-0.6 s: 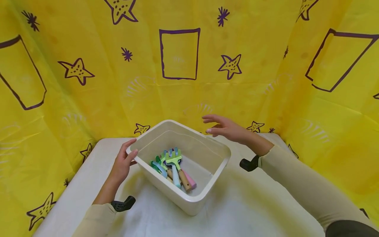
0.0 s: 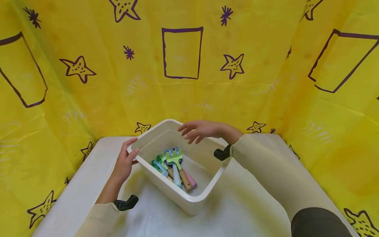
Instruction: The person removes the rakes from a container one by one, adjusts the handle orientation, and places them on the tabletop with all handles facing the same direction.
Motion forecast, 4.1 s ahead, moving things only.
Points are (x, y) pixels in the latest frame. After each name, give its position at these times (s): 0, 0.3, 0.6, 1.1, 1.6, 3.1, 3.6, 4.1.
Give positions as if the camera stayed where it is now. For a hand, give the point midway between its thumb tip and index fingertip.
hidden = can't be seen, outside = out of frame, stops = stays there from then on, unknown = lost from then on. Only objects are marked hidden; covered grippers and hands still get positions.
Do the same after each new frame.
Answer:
light green rake with wooden handle: (180, 170) (180, 170) (180, 170) (180, 170) (180, 170) (185, 177) (184, 167) (185, 159)
right hand: (179, 135) (170, 138) (165, 142) (166, 156) (169, 171) (170, 181) (171, 171) (184, 159)

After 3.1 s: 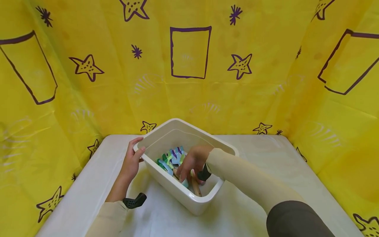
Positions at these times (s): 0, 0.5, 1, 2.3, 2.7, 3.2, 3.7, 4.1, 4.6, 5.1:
light green rake with wooden handle: (191, 177) (190, 167) (191, 159) (205, 134) (216, 128) (232, 128) (240, 143) (242, 155) (243, 159) (243, 161)
right hand: (176, 181) (176, 170) (189, 159) (215, 136) (225, 132) (239, 134) (245, 151) (245, 163) (246, 168) (246, 174)

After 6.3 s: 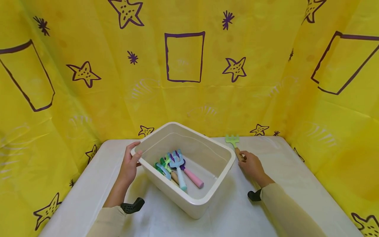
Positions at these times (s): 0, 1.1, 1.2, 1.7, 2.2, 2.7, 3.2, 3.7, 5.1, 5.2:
right hand: (239, 159) (236, 158) (237, 158) (239, 157) (240, 155) (238, 147) (236, 132) (230, 123) (205, 115) (203, 115)

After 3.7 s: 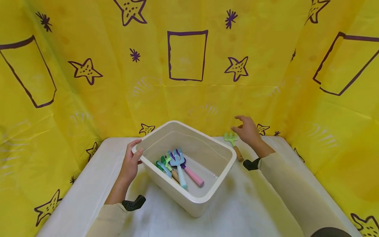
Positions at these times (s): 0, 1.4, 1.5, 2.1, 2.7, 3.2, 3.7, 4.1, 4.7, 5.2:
right hand: (232, 123) (207, 114) (205, 114) (197, 114) (188, 118) (178, 124) (168, 133) (167, 138) (165, 157) (167, 168)

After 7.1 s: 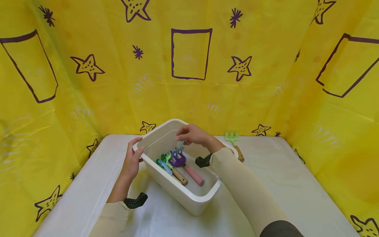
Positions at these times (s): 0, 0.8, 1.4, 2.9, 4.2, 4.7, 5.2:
light blue plastic rake: (179, 146) (181, 142) (184, 136) (206, 122) (243, 135) (250, 144) (260, 148)
right hand: (174, 139) (180, 130) (184, 125) (224, 107) (258, 129) (264, 140) (269, 149)

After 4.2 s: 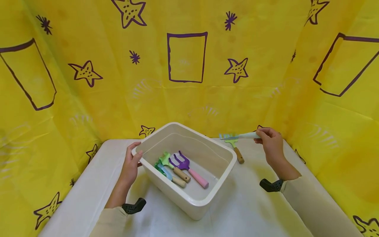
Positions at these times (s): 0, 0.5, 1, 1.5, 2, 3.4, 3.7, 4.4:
light blue plastic rake: (241, 136) (248, 145) (259, 149) (256, 150) (254, 150) stops
right hand: (255, 130) (262, 141) (268, 150) (267, 161) (264, 164) (258, 164) (259, 161) (259, 164)

